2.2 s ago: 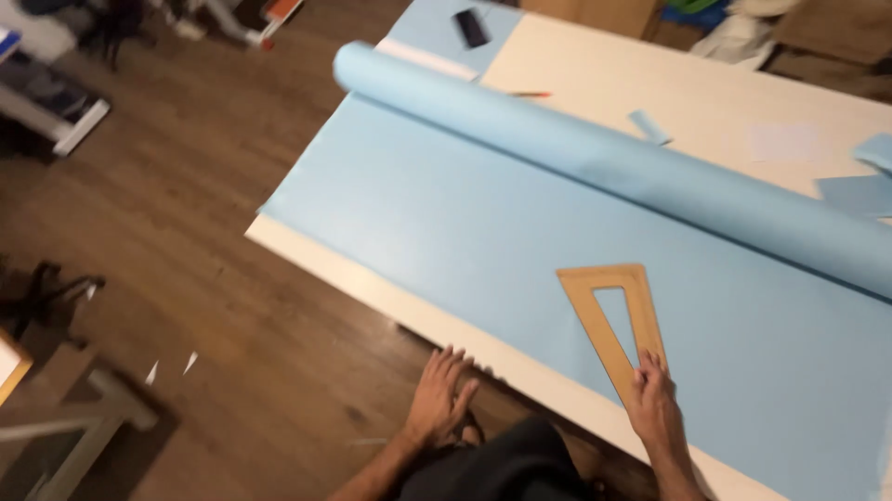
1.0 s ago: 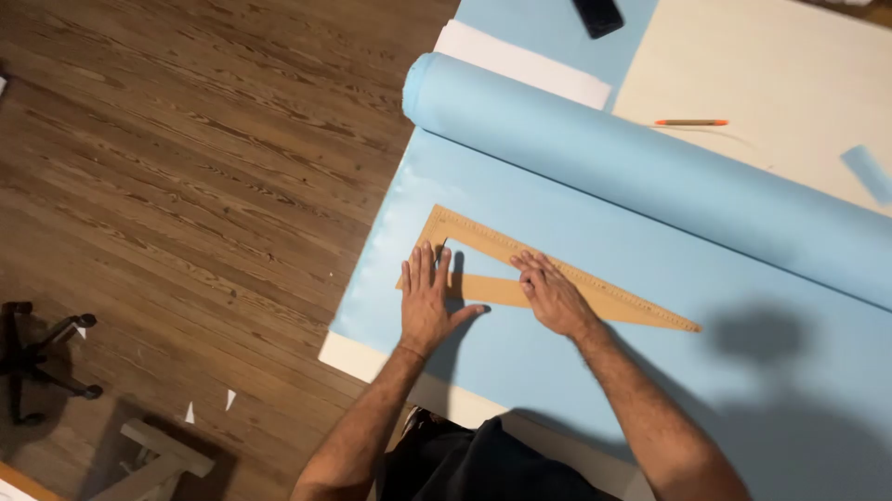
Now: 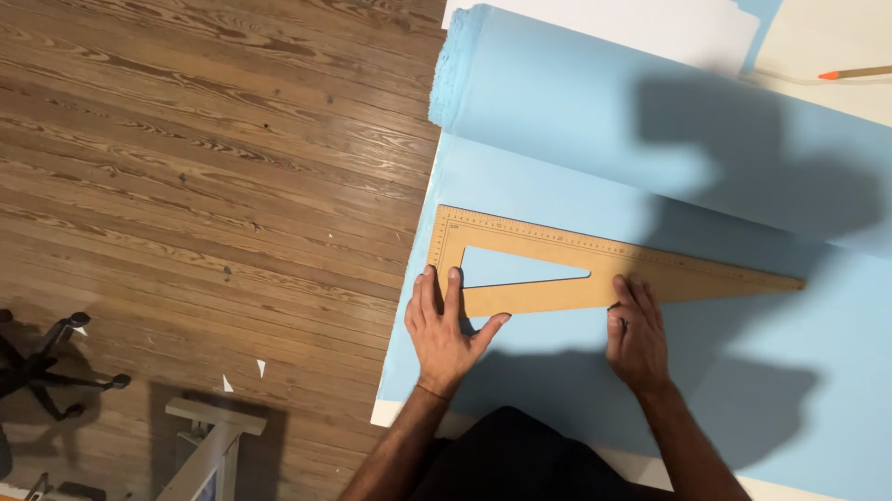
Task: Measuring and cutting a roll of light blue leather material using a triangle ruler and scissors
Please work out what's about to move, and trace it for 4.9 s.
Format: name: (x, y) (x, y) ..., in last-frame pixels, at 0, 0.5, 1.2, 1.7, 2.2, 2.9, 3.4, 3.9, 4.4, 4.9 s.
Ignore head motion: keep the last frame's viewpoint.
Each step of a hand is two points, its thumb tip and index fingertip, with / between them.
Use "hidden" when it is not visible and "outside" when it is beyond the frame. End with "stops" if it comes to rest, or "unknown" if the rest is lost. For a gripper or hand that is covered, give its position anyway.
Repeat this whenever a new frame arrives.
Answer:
wooden triangle ruler: (592, 273) (598, 268) (620, 260) (610, 264) (606, 269) (620, 266) (600, 271) (592, 277) (598, 276) (576, 285)
small piece of pink tailor's chalk: hidden hidden hidden hidden hidden (767, 265) hidden hidden hidden (528, 212)
left hand: (509, 319)/(456, 273) (505, 308)/(454, 262) (541, 302)/(487, 254) (528, 308)/(476, 261) (520, 307)/(466, 263) (538, 309)/(479, 260) (522, 316)/(465, 268) (513, 317)/(452, 272) stops
right hand: (611, 317)/(612, 316) (610, 312)/(611, 314) (643, 312)/(630, 319) (749, 289)/(742, 276) (768, 269)/(757, 269) (778, 271)/(767, 262) (751, 279)/(753, 271) (764, 284)/(753, 276) (673, 253)/(664, 243) (531, 212)/(527, 211)

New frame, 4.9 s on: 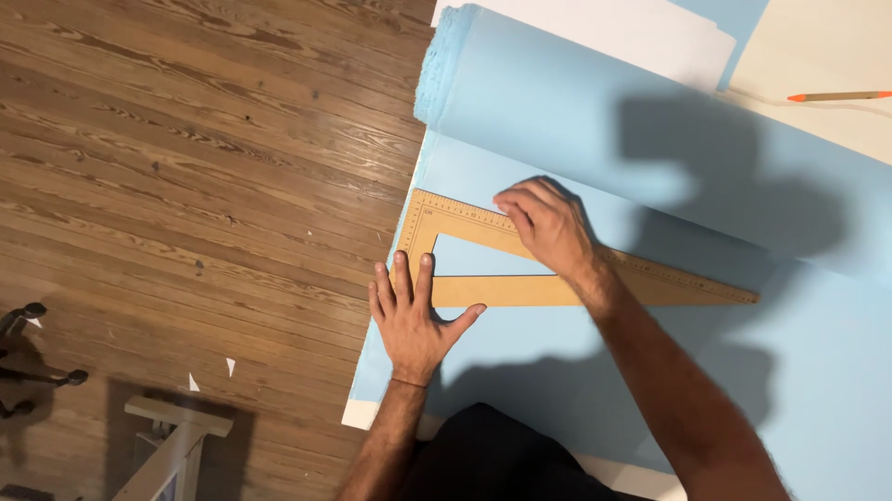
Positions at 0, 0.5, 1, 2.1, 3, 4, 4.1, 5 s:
wooden triangle ruler: (544, 278) (522, 282) (578, 265) (574, 266) (568, 274) (560, 271) (560, 275) (503, 383)
small piece of pink tailor's chalk: (499, 203) (410, 182) hidden hidden hidden (725, 288) (746, 297) hidden
left hand: (483, 306)/(426, 255) (474, 302)/(424, 257) (485, 292)/(441, 251) (506, 291)/(465, 249) (486, 313)/(426, 261) (492, 310)/(435, 262) (492, 312)/(433, 263) (389, 439)/(375, 403)
right hand: (501, 204)/(498, 202) (423, 191)/(418, 186) (430, 194)/(424, 187) (502, 237)/(499, 233) (422, 201)/(417, 193) (737, 296)/(722, 287) (754, 303)/(743, 294) (621, 417)/(619, 398)

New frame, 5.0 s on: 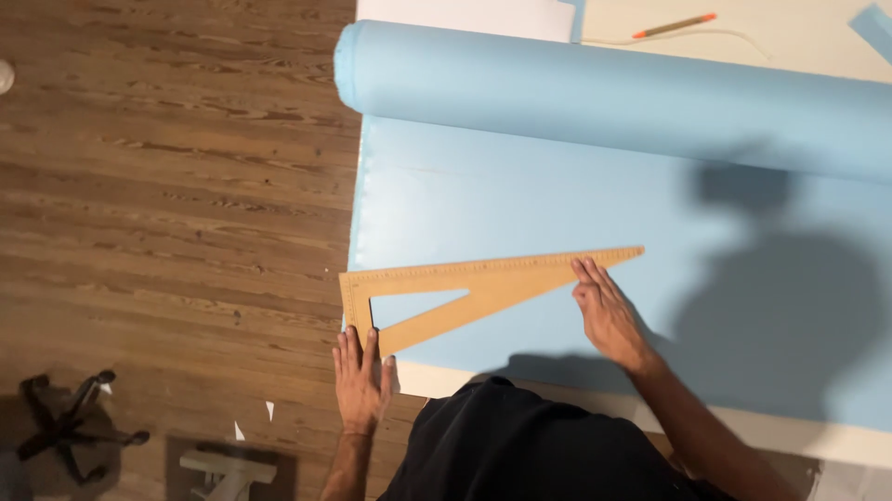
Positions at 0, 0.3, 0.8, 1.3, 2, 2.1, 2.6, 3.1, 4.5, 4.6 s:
wooden triangle ruler: (474, 288) (554, 316) (687, 290) (687, 288) (685, 287) (687, 285) (694, 284) (683, 284) (690, 298) (687, 299)
left hand: (387, 359)/(371, 330) (445, 364)/(441, 333) (592, 339)/(587, 311) (614, 323)/(604, 301) (613, 322)/(602, 299) (615, 320)/(603, 297) (636, 319)/(606, 295) (637, 317)/(605, 295) (615, 325)/(606, 307) (615, 329)/(608, 310)
right hand: (579, 293)/(576, 280) (656, 352)/(648, 356) (765, 314)/(766, 315) (757, 309)/(756, 310) (761, 307)/(758, 307) (763, 307)/(759, 306) (760, 274)/(753, 270) (738, 268)/(733, 268) (700, 315)/(696, 313) (699, 320)/(695, 317)

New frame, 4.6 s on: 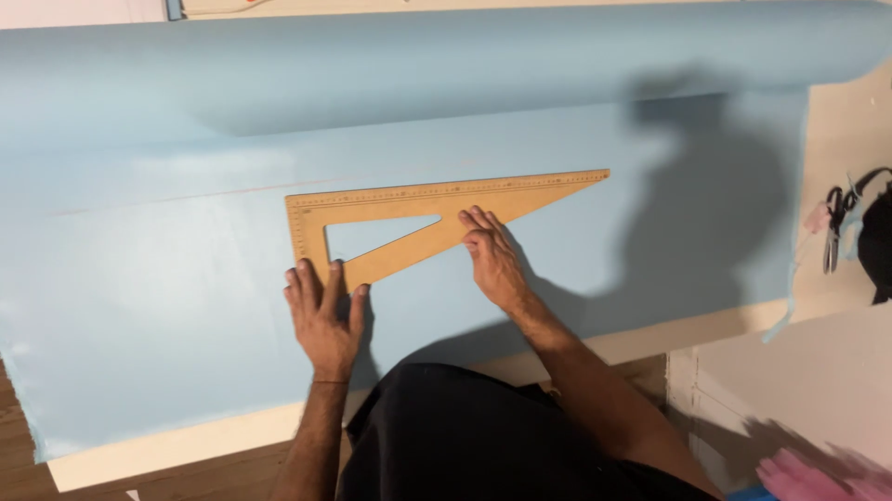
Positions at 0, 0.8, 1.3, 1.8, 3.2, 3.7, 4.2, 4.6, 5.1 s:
wooden triangle ruler: (445, 214) (446, 239) (432, 242) (439, 241) (440, 236) (440, 237) (430, 243) (423, 247) (421, 250)
small piece of pink tailor's chalk: hidden hidden hidden hidden (511, 192) (507, 195) (495, 202) (489, 209) hidden
left hand: (363, 288)/(337, 264) (353, 321)/(339, 294) (338, 323)/(320, 297) (346, 323)/(329, 298) (344, 317)/(327, 293) (345, 317)/(327, 292) (346, 319)/(320, 296) (336, 324)/(311, 301) (338, 325)/(312, 302)
right hand: (465, 239)/(465, 238) (472, 271)/(471, 271) (462, 279)/(462, 278) (505, 241)/(506, 239) (517, 191)/(512, 192) (514, 192)/(508, 194) (501, 203)/(497, 204) (500, 205)/(492, 208) (453, 215)/(446, 214)

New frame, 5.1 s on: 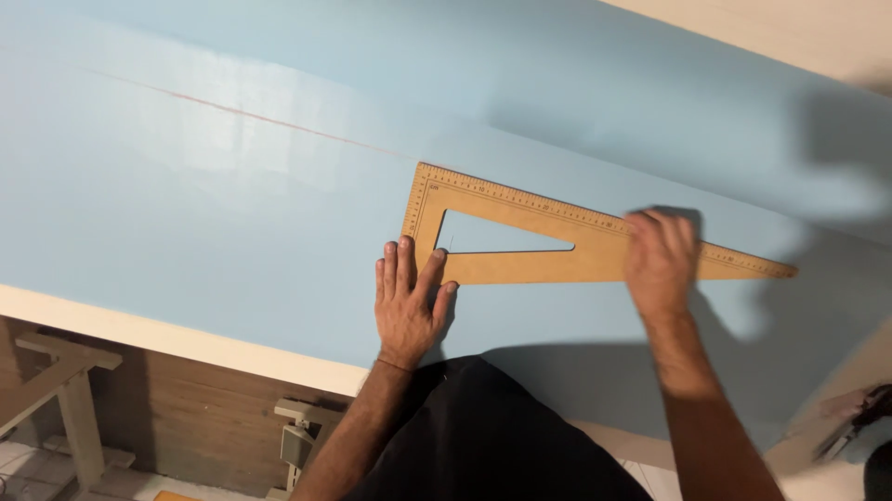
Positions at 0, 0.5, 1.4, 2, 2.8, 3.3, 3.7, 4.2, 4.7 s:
wooden triangle ruler: (580, 246) (570, 252) (594, 227) (597, 229) (590, 227) (583, 226) (586, 226) (586, 221) (590, 218)
left hand: (457, 285)/(442, 252) (448, 288)/(434, 256) (417, 257)/(441, 239) (429, 270)/(447, 245) (427, 272)/(440, 241) (426, 269)/(436, 241) (448, 267)/(442, 236) (451, 262)/(440, 231) (452, 260)/(442, 229)
right hand: (634, 223)/(627, 219) (430, 174)/(415, 167) (576, 282)/(575, 280) (598, 293)/(591, 291) (590, 287)/(585, 285) (576, 284)/(577, 286) (583, 284)/(581, 286) (585, 283)/(577, 286) (590, 282)/(583, 284)

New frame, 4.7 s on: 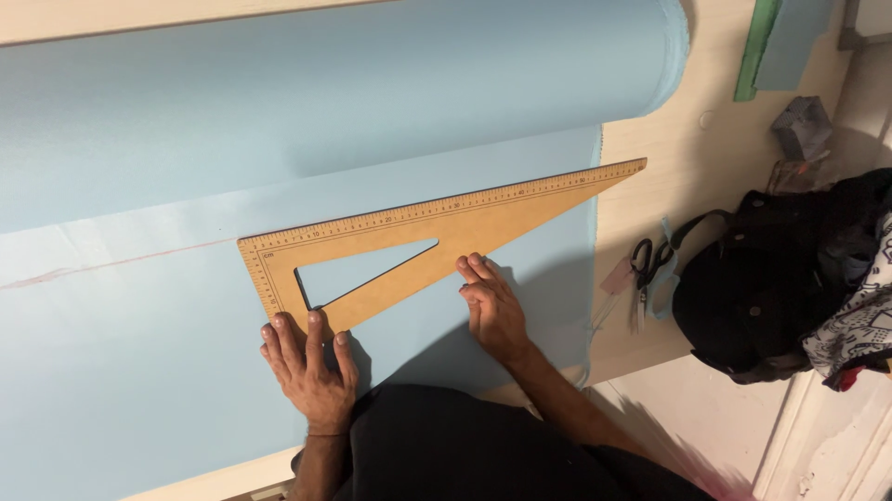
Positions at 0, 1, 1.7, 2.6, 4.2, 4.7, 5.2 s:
wooden triangle ruler: (443, 237) (445, 235) (446, 239) (428, 254) (395, 346) (295, 363) outside
small piece of pink tailor's chalk: hidden (467, 288) (590, 171) hidden hidden hidden (365, 365)
left hand: (339, 337)/(313, 316) (341, 338)/(312, 314) (340, 335)/(315, 317) (329, 347)/(299, 330) (232, 322)/(171, 292) unknown
right hand: (470, 293)/(467, 296) (477, 291)/(472, 291) (606, 170)/(591, 169) (344, 240)/(316, 236) (471, 355)/(476, 326) (387, 367)/(390, 342) (363, 372)/(365, 355)

